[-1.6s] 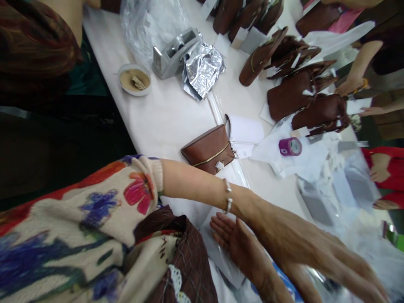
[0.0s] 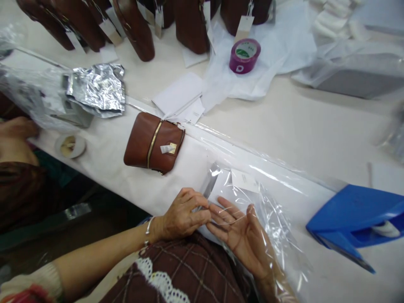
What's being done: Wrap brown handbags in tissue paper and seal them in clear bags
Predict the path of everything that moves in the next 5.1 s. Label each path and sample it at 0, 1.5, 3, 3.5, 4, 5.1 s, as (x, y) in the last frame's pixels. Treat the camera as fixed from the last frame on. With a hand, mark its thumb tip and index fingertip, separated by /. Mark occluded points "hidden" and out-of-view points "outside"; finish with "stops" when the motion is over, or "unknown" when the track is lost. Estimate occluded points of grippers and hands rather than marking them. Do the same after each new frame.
left hand: (205, 216)/(209, 217) (216, 190)/(205, 201) (217, 192)/(209, 202) (216, 190)/(207, 201) (216, 191)/(207, 201) (216, 187)/(207, 199)
right hand: (250, 202)/(220, 201) (225, 215)/(220, 202) (216, 205)/(213, 209) (219, 206)/(218, 214) (215, 203)/(212, 213) (214, 203)/(212, 210)

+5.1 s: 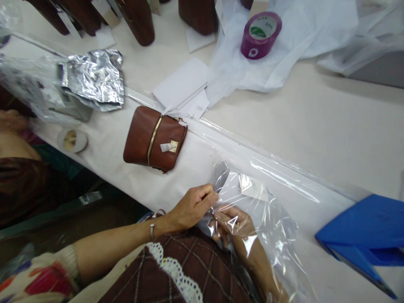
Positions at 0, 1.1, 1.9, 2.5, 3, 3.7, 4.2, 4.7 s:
clear plastic bag with tissue-wrapped handbag: (237, 205) (237, 206) (238, 213) (236, 213) (237, 216) (235, 222) (226, 214) (239, 236)
left hand: (219, 194)/(208, 206) (216, 191)/(206, 202) (216, 188)/(203, 197) (215, 188)/(206, 201) (218, 190)/(206, 199) (295, 211)/(289, 187) (313, 211)/(295, 203) (191, 180)/(201, 161)
right hand: (216, 211)/(213, 216) (224, 215)/(218, 208) (331, 291)/(323, 281) outside outside outside/(292, 280) (276, 295)/(275, 272) outside

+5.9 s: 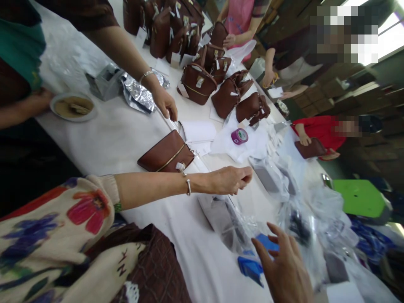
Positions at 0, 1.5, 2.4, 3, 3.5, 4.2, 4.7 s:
clear plastic bag with tissue-wrapped handbag: (224, 221) (218, 219) (235, 219) (249, 230) (244, 219) (271, 210) (219, 213)
left hand: (244, 187)/(250, 187) (235, 204)/(235, 206) (240, 183)/(242, 191) (227, 189)/(248, 165) (247, 177)/(239, 179) (273, 176)/(266, 181) (201, 195)/(195, 202)
right hand: (253, 238)/(259, 227) (217, 201)/(216, 197) (260, 235)/(254, 242) (282, 273)/(315, 265) (284, 251)/(275, 240) (311, 246)/(294, 228) (225, 253)/(217, 243)

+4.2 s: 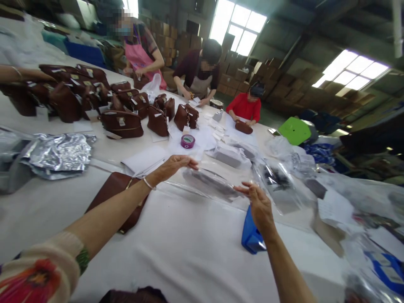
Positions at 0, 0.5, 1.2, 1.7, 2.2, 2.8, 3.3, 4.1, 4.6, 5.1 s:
clear plastic bag with tissue-wrapped handbag: (213, 183) (195, 217) stops
left hand: (191, 158)/(197, 164) (165, 214)/(167, 225) (165, 207)/(164, 205) (195, 230)/(197, 228) (195, 224)/(197, 220) (195, 223)/(197, 220) (195, 223)/(196, 220) (196, 226)/(198, 221) (195, 224)/(198, 222) (194, 223)/(198, 221)
right hand: (250, 188)/(241, 184) (217, 251)/(210, 247) (217, 233)/(215, 240) (218, 233)/(216, 241) (271, 244)/(269, 247) (265, 233)/(263, 236) (271, 240)/(266, 243) (216, 240)/(218, 245) (230, 171)/(229, 169) (209, 212)/(214, 203)

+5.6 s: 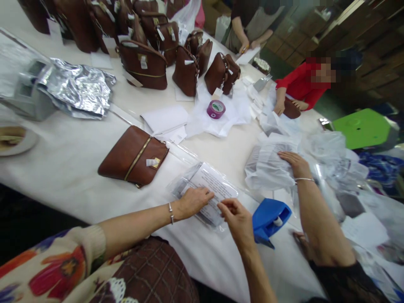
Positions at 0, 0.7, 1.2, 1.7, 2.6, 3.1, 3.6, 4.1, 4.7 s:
clear plastic bag with tissue-wrapped handbag: (207, 195) (208, 194) (206, 190) (209, 194) (204, 197) (205, 194) (205, 194) (214, 190) (219, 177)
left hand: (209, 201)/(211, 199) (193, 184)/(189, 177) (194, 183)/(188, 175) (194, 185)/(188, 177) (192, 187)/(189, 179) (193, 187)/(189, 179) (191, 187)/(188, 178) (206, 157)/(206, 161) (200, 171)/(203, 159)
right hand: (220, 200)/(223, 197) (265, 222)/(260, 221) (273, 232)/(270, 232) (267, 246)/(261, 250) (198, 186)/(199, 187) (201, 177)/(204, 166) (204, 183)/(216, 163) (256, 190)/(241, 192) (231, 199)/(241, 189)

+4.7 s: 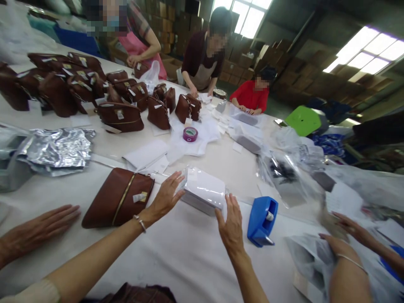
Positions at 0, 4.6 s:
handbag wrapped in white tissue: (249, 143) (245, 157)
left hand: (185, 191)/(186, 179) (242, 155)/(239, 157)

